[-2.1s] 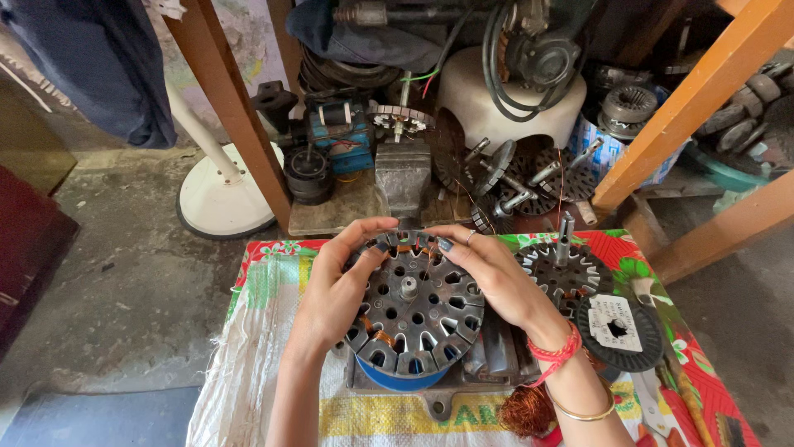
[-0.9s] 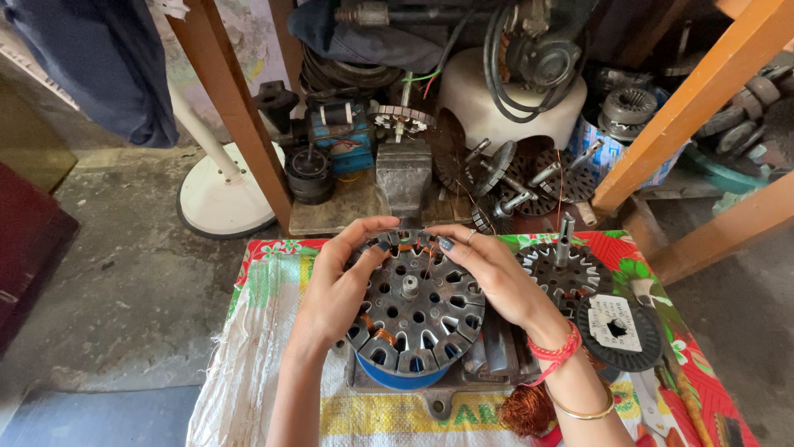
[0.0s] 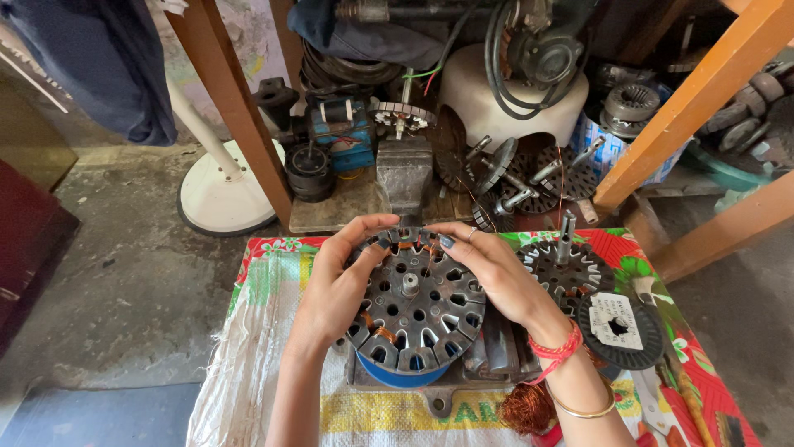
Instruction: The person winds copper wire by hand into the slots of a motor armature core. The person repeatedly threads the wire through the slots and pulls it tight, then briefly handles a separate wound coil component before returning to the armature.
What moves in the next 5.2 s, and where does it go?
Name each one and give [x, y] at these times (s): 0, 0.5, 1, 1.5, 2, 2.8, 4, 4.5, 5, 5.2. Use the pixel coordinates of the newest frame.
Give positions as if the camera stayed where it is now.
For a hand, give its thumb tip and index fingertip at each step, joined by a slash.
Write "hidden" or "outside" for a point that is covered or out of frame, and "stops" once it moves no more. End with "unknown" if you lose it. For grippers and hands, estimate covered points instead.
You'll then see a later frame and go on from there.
thin copper wire strand: [431, 256] [432, 256] [431, 256] [426, 259] [435, 288] [444, 311] [468, 314] [461, 336] [454, 359] [449, 377]
left hand: [380, 247]/[396, 222] [380, 248]/[396, 222] [381, 248]/[397, 222] [369, 237]/[378, 214] [400, 257]/[406, 215] [380, 263]/[378, 228] [383, 248]/[374, 236] [383, 248]/[374, 238] [389, 241]/[378, 233] [389, 242]/[376, 233]
right hand: [449, 244]/[425, 234] [450, 244]/[425, 233] [449, 243]/[424, 233] [459, 246]/[435, 228] [450, 285]/[439, 272] [453, 292]/[445, 302] [487, 317]/[474, 298] [499, 300]/[499, 253] [479, 369]/[478, 358] [467, 390]/[468, 383]

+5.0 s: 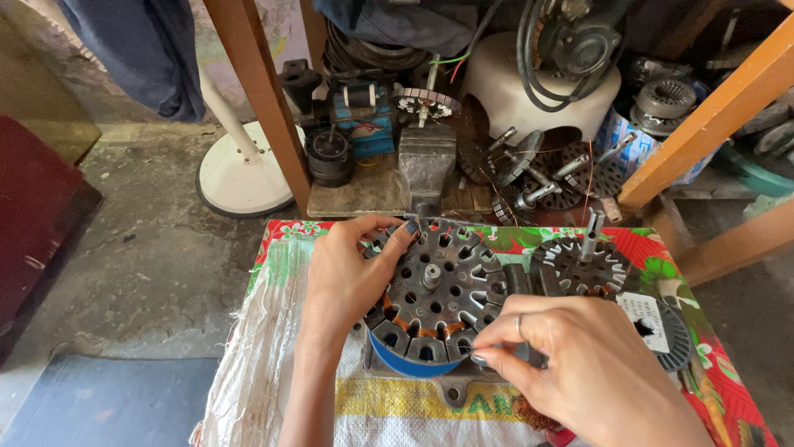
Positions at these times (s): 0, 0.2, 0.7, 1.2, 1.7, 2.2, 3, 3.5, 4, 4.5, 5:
thin copper wire strand: [466, 351] [462, 369] [479, 374] [513, 338] [501, 325] [493, 319] [505, 276] [496, 265] [495, 250] [498, 219] [494, 199]
left hand: [407, 230]/[395, 221] [407, 231]/[393, 222] [407, 230]/[395, 221] [404, 231]/[391, 222] [405, 231]/[390, 224] [404, 232]/[391, 225] [471, 329]/[476, 304] [442, 263]/[433, 261] [489, 268]/[496, 231] [411, 211]/[412, 201] [401, 204]/[407, 202]
right hand: [492, 363]/[491, 352] [479, 383]/[480, 376] [492, 390]/[496, 382] [540, 348]/[542, 332] [521, 334]/[523, 331] [515, 327]/[514, 321] [541, 253]/[536, 254] [578, 285]/[556, 282] [503, 267]/[487, 257] [602, 237]/[583, 241] [603, 225]/[586, 218]

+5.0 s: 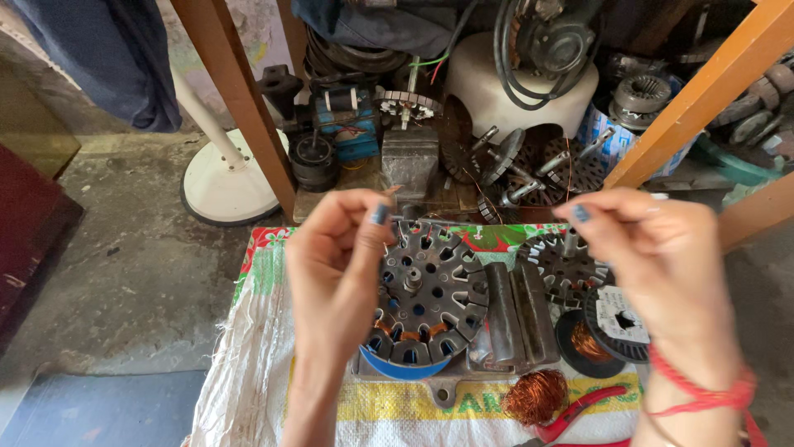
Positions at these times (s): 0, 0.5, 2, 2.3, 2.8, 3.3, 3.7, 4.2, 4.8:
thin copper wire strand: [478, 199] [452, 187] [481, 247] [484, 247] [521, 232] [480, 272] [453, 258] [435, 246] [435, 259]
left hand: [385, 207]/[390, 205] [272, 199]/[286, 195] [467, 249]/[473, 240] [468, 258]/[467, 253] [471, 270]/[475, 259] [472, 271]/[481, 249] [423, 246]/[409, 221] [377, 219]/[388, 215] [387, 221]/[390, 212]
right hand: [585, 220]/[569, 214] [673, 195]/[649, 205] [496, 261]/[482, 219] [503, 252]/[494, 237] [579, 211]/[573, 193] [491, 305]/[462, 240] [487, 283]/[478, 263] [498, 286]/[489, 272] [487, 304]/[478, 279]

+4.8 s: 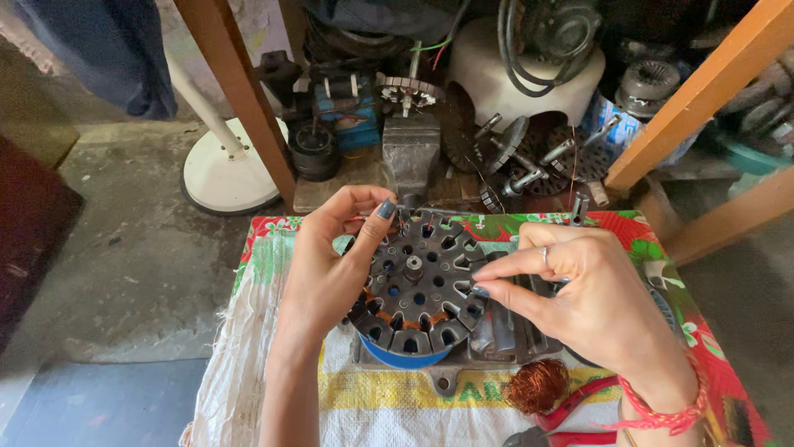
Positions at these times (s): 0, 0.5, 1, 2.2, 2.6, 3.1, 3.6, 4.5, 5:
thin copper wire strand: [437, 248] [468, 274] [472, 288] [464, 285] [449, 282] [450, 289] [447, 271] [441, 284] [436, 295]
left hand: [388, 210]/[392, 201] [429, 260]/[419, 211] [439, 295]/[440, 228] [439, 308]/[437, 292] [436, 300]/[436, 287] [436, 309]/[436, 295] [435, 288]/[436, 276] [408, 287]/[430, 270] [415, 289]/[434, 267]
right hand: [489, 294]/[480, 269] [483, 280]/[485, 263] [483, 294]/[486, 277] [482, 283]/[484, 274] [473, 294]/[450, 267] [468, 293]/[459, 273] [458, 278]/[453, 264] [458, 291]/[453, 275] [455, 301]/[449, 289]

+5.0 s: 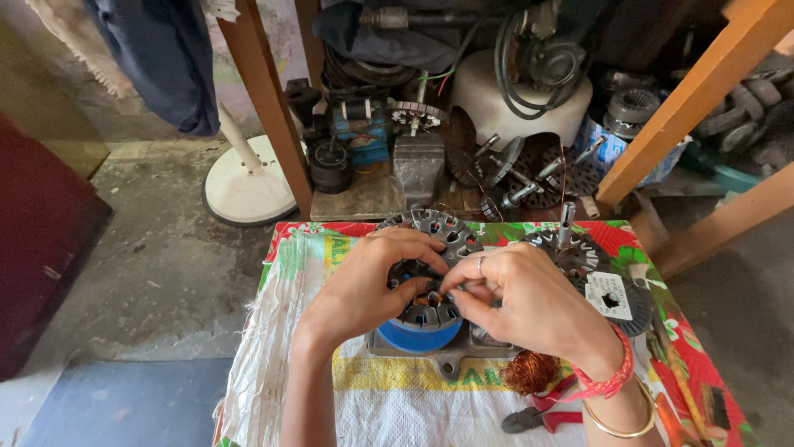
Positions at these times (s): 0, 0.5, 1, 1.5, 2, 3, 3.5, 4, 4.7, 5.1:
thin copper wire strand: [440, 296] [452, 336] [484, 291] [482, 250] [481, 242] [446, 291] [440, 317] [444, 327] [487, 311] [478, 262]
left hand: [422, 289]/[439, 270] [415, 267]/[439, 261] [416, 269]/[440, 261] [442, 295]/[453, 280] [442, 292]/[442, 280] [418, 276]/[435, 253] [419, 275]/[436, 246] [421, 274]/[434, 251] [422, 275]/[433, 253] [443, 291]/[448, 272]
right hand: [458, 300]/[453, 290] [471, 345]/[459, 330] [496, 298]/[494, 282] [511, 239]/[505, 226] [506, 226]/[503, 215] [462, 297]/[451, 283] [459, 330]/[444, 317] [455, 342]/[446, 332] [501, 320]/[496, 305] [503, 266]/[495, 248]

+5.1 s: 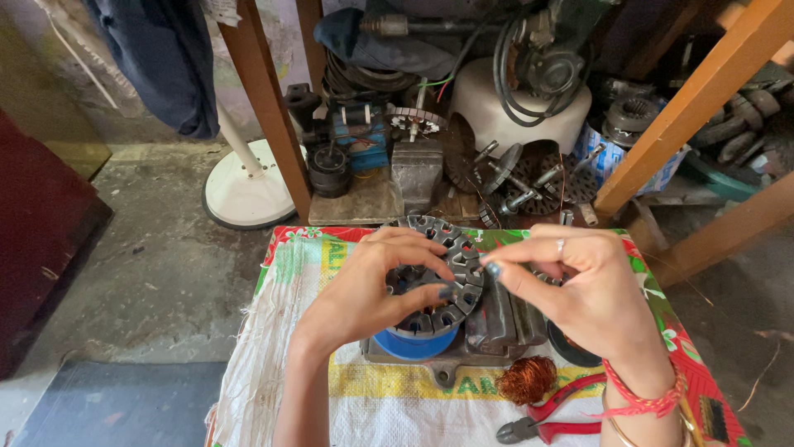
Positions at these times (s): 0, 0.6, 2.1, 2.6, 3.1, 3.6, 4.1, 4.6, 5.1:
thin copper wire strand: [475, 268] [451, 288] [484, 308] [486, 255] [453, 289] [445, 303] [466, 339] [481, 280] [492, 254]
left hand: [440, 297]/[445, 278] [439, 300]/[442, 285] [425, 295]/[442, 280] [445, 305]/[454, 289] [436, 301]/[443, 285] [426, 311]/[443, 274] [427, 303]/[449, 263] [440, 306]/[452, 280] [446, 298]/[452, 286]
right hand: [501, 272]/[492, 254] [464, 284]/[435, 249] [496, 311]/[501, 297] [514, 254]/[515, 244] [475, 274]/[455, 237] [457, 312]/[458, 306] [484, 349]/[475, 336] [502, 277]/[499, 268] [519, 246]/[515, 236]

